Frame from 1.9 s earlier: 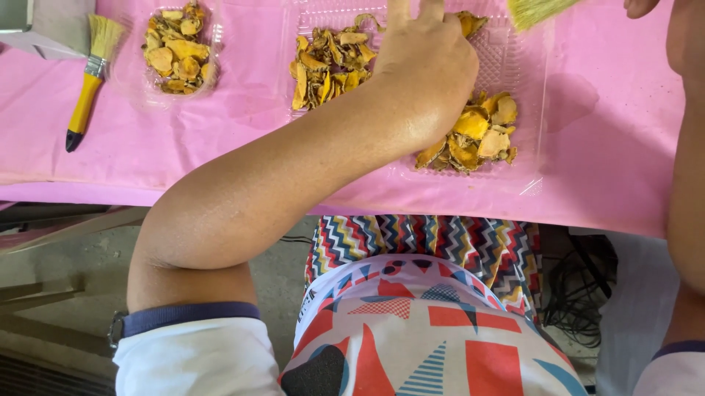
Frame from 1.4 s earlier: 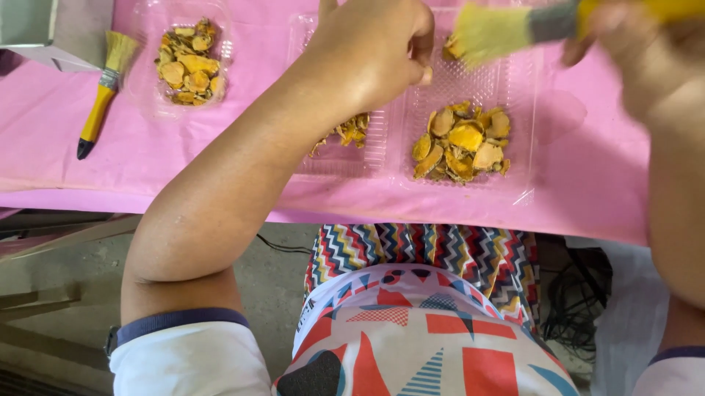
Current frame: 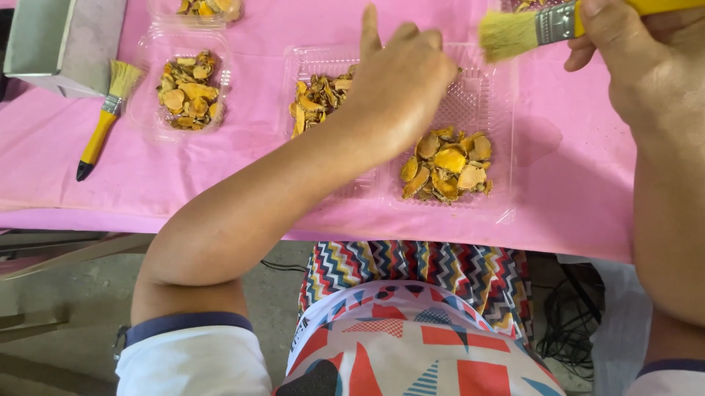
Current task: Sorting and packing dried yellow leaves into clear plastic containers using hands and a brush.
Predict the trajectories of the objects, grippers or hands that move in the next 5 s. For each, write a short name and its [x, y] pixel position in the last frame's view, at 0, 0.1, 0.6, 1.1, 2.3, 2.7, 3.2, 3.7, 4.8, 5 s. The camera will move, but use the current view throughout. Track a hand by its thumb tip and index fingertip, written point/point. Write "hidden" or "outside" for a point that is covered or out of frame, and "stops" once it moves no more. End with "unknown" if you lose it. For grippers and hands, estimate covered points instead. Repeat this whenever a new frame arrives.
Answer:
yellow-handled paintbrush: [582, 18] [580, 20] [599, 14] [597, 21] [594, 16] [595, 22] [589, 74] [594, 26] [583, 54] [569, 69]
bright yellow dried slice: [449, 160] [449, 160] [454, 132] [439, 89] [430, 68] [430, 68] hidden hidden hidden hidden
left hand: [428, 91]/[421, 108] [435, 133]/[432, 144] [443, 145]/[452, 145] [430, 96]/[431, 84] [416, 134]/[413, 142] [415, 131]/[418, 149] [421, 82]/[422, 74] [444, 54]/[436, 57] [439, 99]/[443, 96] [427, 90]/[433, 73]
right hand: outside/[580, 19] outside/[581, 21] outside/[577, 9] [581, 7]/outside outside/[572, 9] [568, 4]/[565, 15] [523, 87]/[517, 88] [588, 9]/[582, 14] [570, 21]/[552, 45] [516, 68]/[512, 66]

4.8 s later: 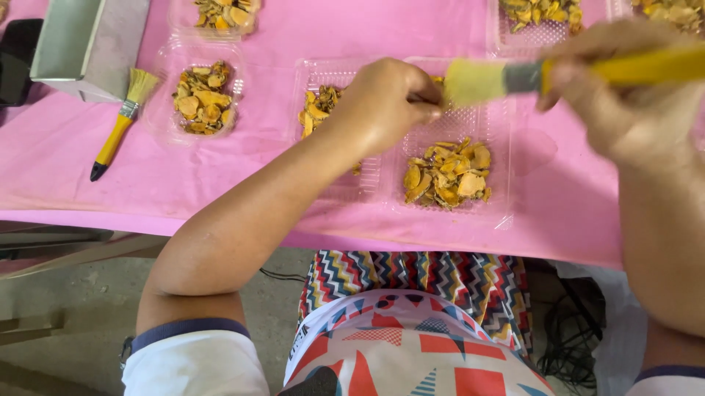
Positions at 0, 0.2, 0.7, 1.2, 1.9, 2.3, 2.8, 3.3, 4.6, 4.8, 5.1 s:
yellow-handled paintbrush: [573, 74] [560, 87] [567, 57] [592, 28] [582, 31] [583, 28] [586, 27] [569, 80] [572, 49] [590, 32] [583, 37]
oblong yellow dried slice: hidden hidden hidden hidden hidden hidden [445, 147] [424, 89] [443, 89] hidden hidden
left hand: [440, 112]/[444, 110] [429, 104]/[434, 88] [434, 86]/[427, 75] [459, 94]/[448, 92] [420, 166]/[434, 185] [426, 152]/[437, 171] [419, 143]/[419, 167] [407, 102]/[415, 98] [435, 93]/[425, 101] [471, 97]/[470, 96] [466, 114]/[467, 112]
right hand: [560, 44]/[544, 65] [512, 85]/[508, 84] [567, 38]/[564, 34] [610, 9]/[602, 31] outside/[585, 21] [595, 3]/[581, 30] [596, 6]/[586, 17] [520, 71]/[519, 60] [562, 40]/[556, 49] [602, 2]/[587, 31] [599, 1]/[586, 42]

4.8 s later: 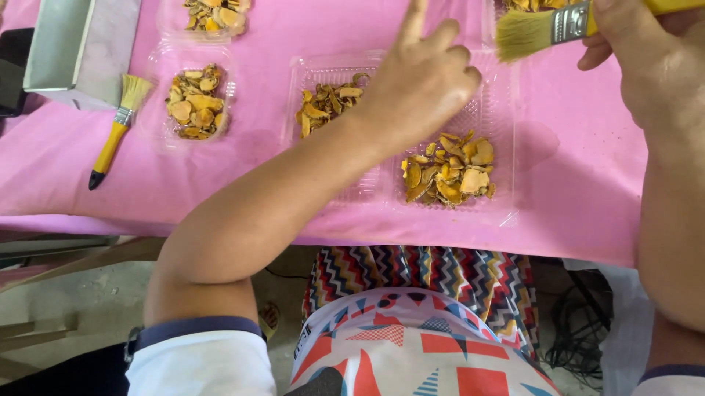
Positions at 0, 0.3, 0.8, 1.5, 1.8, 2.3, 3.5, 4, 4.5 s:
yellow-handled paintbrush: [593, 17] [585, 22] [576, 22] [569, 97] [571, 72] [573, 64] [596, 16] [598, 20] [589, 23]
round orange dried slice: hidden hidden hidden [441, 113] [462, 100] stops
tan dried slice: hidden hidden hidden hidden [440, 148] [439, 134] [453, 77] hidden hidden
left hand: [469, 89]/[468, 89] [465, 108]/[466, 105] [455, 130]/[458, 154] [437, 103]/[437, 104] [435, 147]/[448, 154] [435, 125]/[436, 132] [444, 71]/[449, 64] [445, 60]/[462, 52] [459, 124]/[463, 111]
right hand: outside/[590, 16] outside/[589, 27] outside/[578, 28] [532, 76]/[536, 68] [559, 53]/[557, 44] [551, 47]/[552, 44] [620, 6]/[601, 39] outside outside/[596, 17]

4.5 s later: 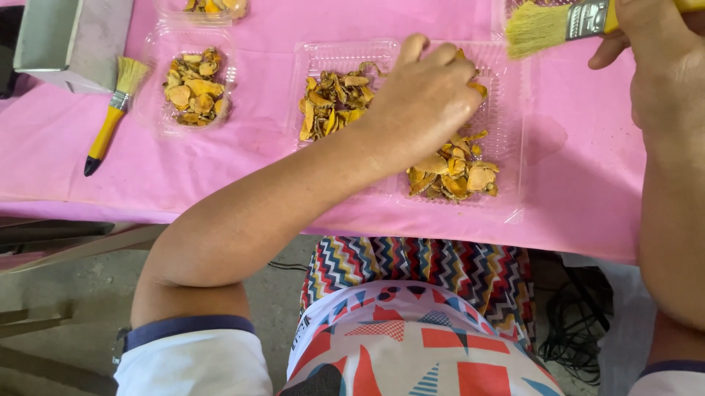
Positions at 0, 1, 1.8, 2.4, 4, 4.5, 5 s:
yellow-handled paintbrush: [606, 17] [581, 77] [623, 14] [615, 21] [618, 2] [586, 17] [596, 15]
pale beige dried slice: [481, 177] [481, 177] [481, 177] [481, 177] [481, 177] [484, 153] [487, 126]
left hand: [467, 117]/[472, 105] [454, 80]/[454, 83] [469, 108]/[468, 109] [431, 135]/[445, 149] [482, 58]/[478, 56] [473, 170]/[461, 175] [472, 131]/[472, 142]
right hand: outside/[614, 11] [573, 54]/[563, 44] outside/[610, 35] [614, 3]/[598, 47] outside outside outside

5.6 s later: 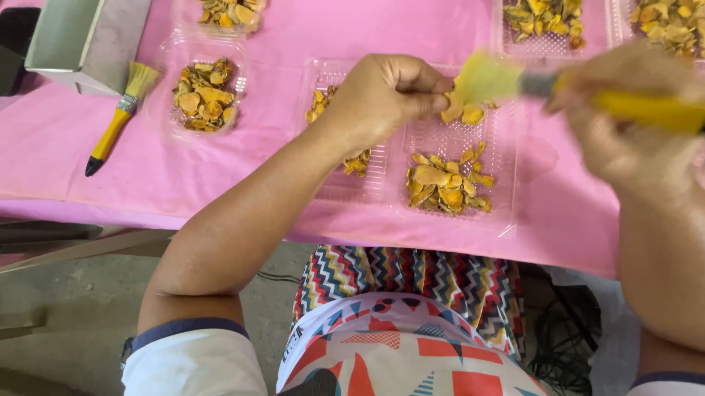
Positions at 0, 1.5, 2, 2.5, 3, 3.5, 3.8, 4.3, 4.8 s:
yellow-handled paintbrush: [578, 92] [586, 54] [585, 71] [544, 149] [583, 70] [597, 58] [592, 58] stops
large oval dried slice: [431, 176] hidden [446, 129] [444, 103] [468, 87] [457, 96] [452, 100] [445, 105] [445, 105]
left hand: [444, 111]/[448, 93] [418, 181]/[431, 198] [437, 110]/[450, 127] [453, 98]/[459, 100] [458, 81]/[472, 66] [452, 74]/[458, 68] [456, 130]/[457, 130] [466, 170]/[462, 167] [453, 153]/[448, 157]
right hand: [550, 115]/[545, 121] [611, 31]/[601, 43] [612, 27]/[602, 39] [515, 128]/[515, 123] [586, 48]/[594, 65] [617, 33]/[617, 37] [618, 29]/[602, 27] [614, 28]/[599, 34] [607, 25]/[589, 52]

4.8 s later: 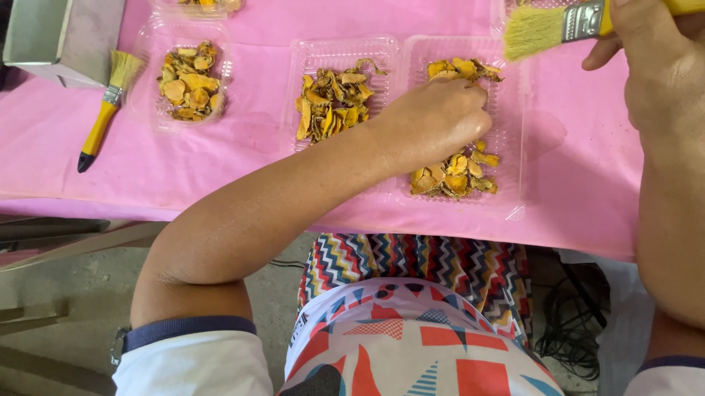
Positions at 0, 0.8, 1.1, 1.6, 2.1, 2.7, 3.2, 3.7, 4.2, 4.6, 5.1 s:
yellow-handled paintbrush: [604, 18] [606, 78] [619, 49] [644, 1] [618, 57] [641, 1] [631, 27] [627, 26] [583, 117] [593, 40] [615, 5]
thin orange dried slice: hidden [456, 78] [471, 40] hidden hidden hidden hidden hidden hidden hidden hidden
broad tan dried slice: hidden hidden hidden hidden [474, 85] [447, 85] [447, 80] [447, 80] hidden hidden hidden
left hand: [456, 131]/[450, 136] [456, 65]/[457, 72] [467, 40]/[468, 52] [474, 115]/[477, 106] [469, 83]/[473, 103] [452, 68]/[462, 66] [482, 141]/[466, 153] [456, 160]/[469, 167] [430, 87]/[448, 102] [456, 65]/[456, 76] [431, 67]/[431, 71]
right hand: outside/[606, 11] [547, 78]/[532, 96] [576, 49]/[559, 54] outside outside outside [612, 2]/[597, 20] [609, 3]/[598, 5] [568, 110]/[630, 132] [602, 17]/[585, 23] outside

